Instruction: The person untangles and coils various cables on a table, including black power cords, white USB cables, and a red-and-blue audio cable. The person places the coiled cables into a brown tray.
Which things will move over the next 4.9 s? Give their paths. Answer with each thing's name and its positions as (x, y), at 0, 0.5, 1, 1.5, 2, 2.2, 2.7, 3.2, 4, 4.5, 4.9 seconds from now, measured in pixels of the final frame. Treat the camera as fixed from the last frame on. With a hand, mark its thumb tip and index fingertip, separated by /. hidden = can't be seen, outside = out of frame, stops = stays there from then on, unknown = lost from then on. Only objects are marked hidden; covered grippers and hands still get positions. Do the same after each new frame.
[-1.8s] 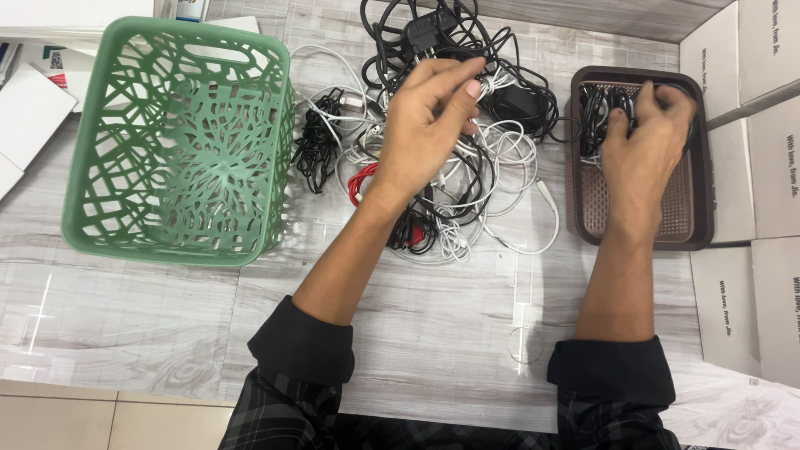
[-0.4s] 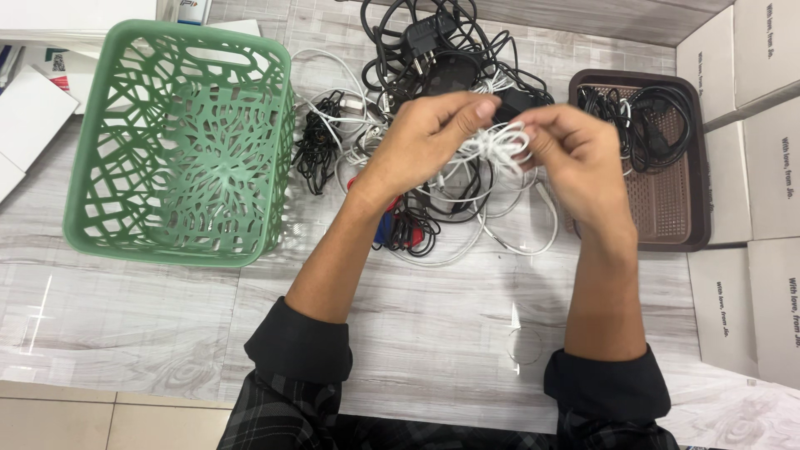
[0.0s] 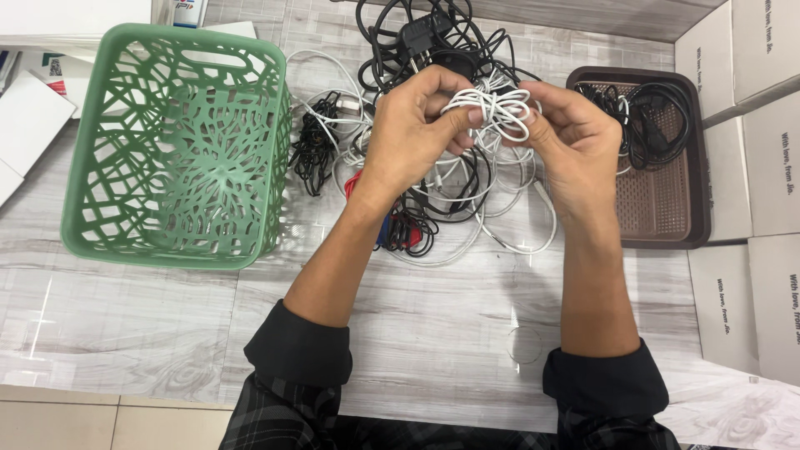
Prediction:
white USB cable: (492, 110) (498, 110) (514, 108) (512, 109) (540, 90) (537, 90) (519, 88) (508, 99) (498, 121) (501, 113) (497, 99)
left hand: (480, 108)/(473, 92) (487, 112)/(491, 84) (485, 118)/(495, 92) (485, 116)/(475, 117) (441, 66)/(437, 70) (380, 50)/(382, 56) (449, 92)/(417, 14) (473, 87)/(480, 63) (471, 120)/(490, 94) (480, 129)/(497, 76) (481, 99)/(478, 71)
right hand: (522, 111)/(523, 86) (528, 111)/(551, 90) (503, 121)/(538, 65) (505, 112)/(531, 78) (580, 91)/(589, 69) (579, 87)/(590, 69) (543, 100)/(564, 82) (572, 100)/(557, 110) (524, 115)/(536, 113) (530, 102)/(534, 82) (503, 116)/(514, 85)

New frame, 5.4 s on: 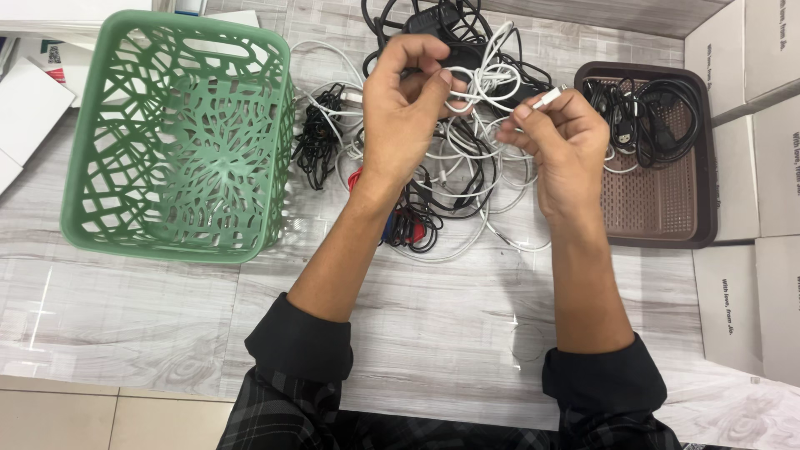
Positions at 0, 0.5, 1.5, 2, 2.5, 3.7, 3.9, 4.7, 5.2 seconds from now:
white USB cable: (485, 82) (494, 81) (438, 29) (489, 104) (481, 131) (537, 106) (531, 99) (520, 99) (510, 105)
left hand: (449, 74)/(445, 48) (435, 69)/(453, 50) (404, 65)/(388, 11) (458, 98)/(475, 51) (417, 58)/(430, 37) (478, 115)/(495, 96) (457, 92)/(474, 67) (437, 73)/(443, 47) (465, 99)/(474, 70)
right hand: (523, 104)/(527, 104) (642, 72)/(637, 90) (536, 112)/(576, 56) (511, 108)/(529, 71) (486, 152)/(481, 133) (557, 97)/(564, 68) (570, 90)/(571, 72) (652, 74)/(627, 77) (614, 78)/(580, 70)

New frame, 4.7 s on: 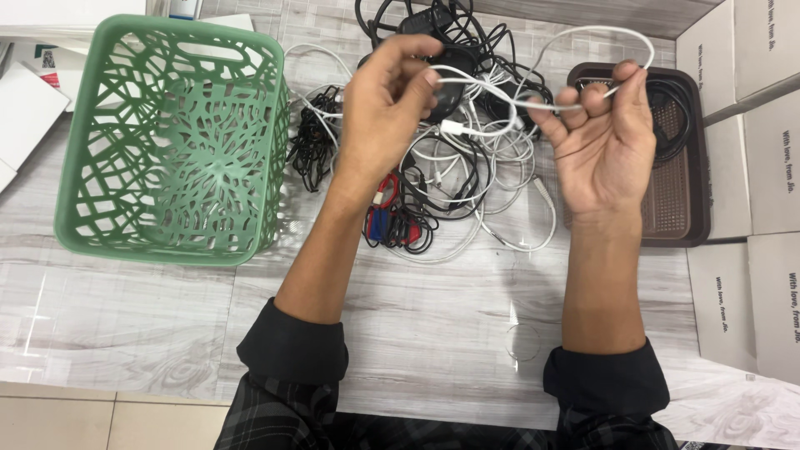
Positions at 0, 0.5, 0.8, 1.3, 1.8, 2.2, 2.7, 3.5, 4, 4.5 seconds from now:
white USB cable: (512, 100) (502, 106) (488, 103) (478, 119) (486, 111) (510, 109) (513, 106) (522, 120) (508, 60) (531, 134)
left hand: (430, 74)/(435, 48) (458, 100)/(466, 71) (453, 86)/(457, 59) (468, 86)/(473, 63) (475, 97)/(478, 77) (479, 115)/(487, 97) (483, 113)/(494, 96) (501, 168)/(506, 145) (419, 55)/(421, 44) (446, 172)/(477, 160)
right hand: (642, 75)/(618, 78) (604, 79)/(571, 71) (581, 95)/(630, 50) (491, 132)/(494, 91) (520, 107)/(516, 96) (557, 89)/(563, 73) (578, 86)/(589, 77) (572, 84)/(567, 74) (732, 80)/(717, 76) (675, 77)/(659, 69)

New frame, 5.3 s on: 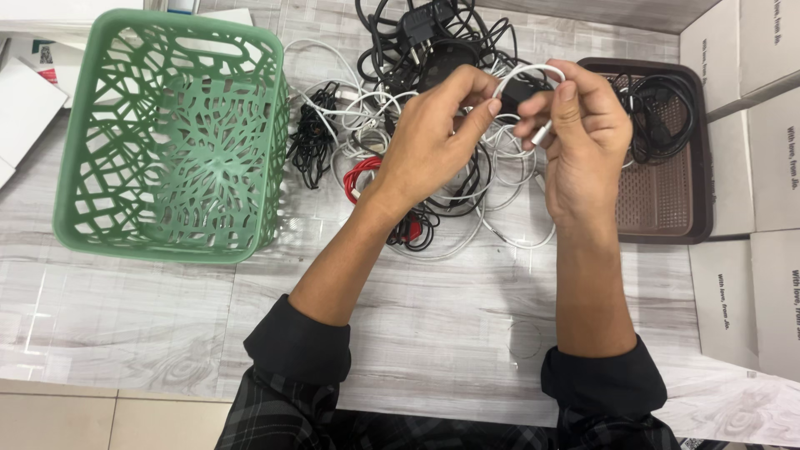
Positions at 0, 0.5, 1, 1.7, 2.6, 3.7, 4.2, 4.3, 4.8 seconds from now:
white USB cable: (506, 85) (518, 88) (520, 106) (557, 85) (507, 115) (519, 91) (526, 95) (523, 94) (592, 102)
left hand: (498, 103)/(496, 94) (509, 107)/(513, 80) (485, 126)/(539, 68) (501, 106)/(512, 70) (464, 85)/(464, 77) (495, 102)/(508, 69) (503, 125)/(532, 82) (506, 123)/(525, 71) (490, 135)/(458, 144)
right hand: (567, 87)/(552, 67) (537, 96)/(534, 76) (498, 120)/(496, 108) (645, 76)/(635, 69) (548, 94)/(539, 96) (519, 99)/(503, 101) (522, 112)/(501, 103) (519, 104)/(500, 111) (620, 75)/(615, 73)

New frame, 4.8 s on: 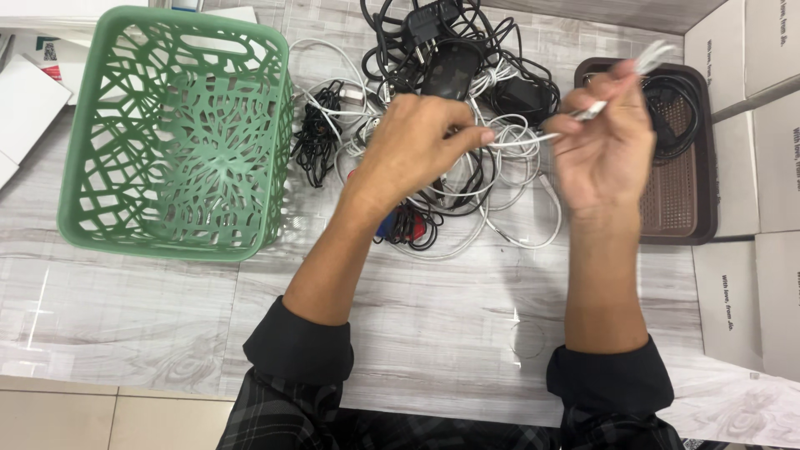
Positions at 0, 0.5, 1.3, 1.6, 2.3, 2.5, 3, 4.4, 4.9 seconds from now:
white USB cable: (600, 103) (519, 102) (522, 98) (528, 94) (558, 88) (564, 83) (562, 82) (516, 95) (522, 97)
left hand: (497, 135)/(464, 143) (481, 79)/(493, 99) (499, 97)/(483, 97) (508, 101)/(474, 112) (517, 121)/(508, 92) (518, 103)/(514, 42) (534, 123)/(550, 74) (498, 94)/(519, 94) (502, 112)/(499, 121)
right hand: (628, 75)/(623, 74) (520, 110)/(507, 116) (524, 107)/(509, 106) (529, 106)/(512, 100) (564, 87)/(549, 84) (570, 86)/(557, 77) (564, 85)/(548, 80) (515, 112)/(507, 97) (533, 115)/(523, 101)

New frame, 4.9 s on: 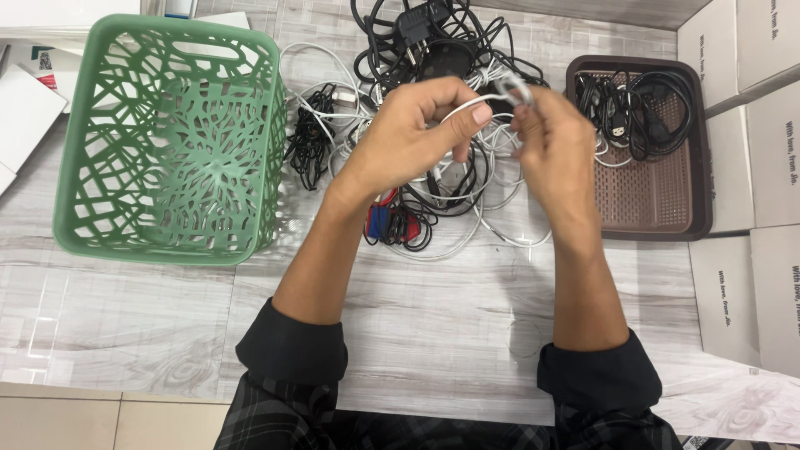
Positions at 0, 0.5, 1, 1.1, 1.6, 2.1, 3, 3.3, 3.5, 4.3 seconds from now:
white USB cable: (510, 95) (445, 142) (523, 89) (520, 96) (499, 138) (490, 145) (486, 129) (480, 128) (510, 92) (523, 87)
left hand: (489, 110)/(487, 120) (462, 96)/(458, 111) (490, 151)/(469, 167) (491, 149)/(465, 162) (491, 114)/(488, 105) (484, 109)/(509, 116) (480, 104)/(491, 122) (476, 104)/(486, 115) (478, 97)/(499, 99) (502, 106)/(494, 101)
right hand: (523, 112)/(513, 99) (458, 159)/(448, 137) (528, 93)/(538, 82) (527, 104)/(537, 97) (503, 136)/(503, 136) (523, 138)/(509, 137) (507, 123)/(525, 82) (494, 143)/(495, 97) (537, 94)/(534, 66) (544, 85)/(542, 62)

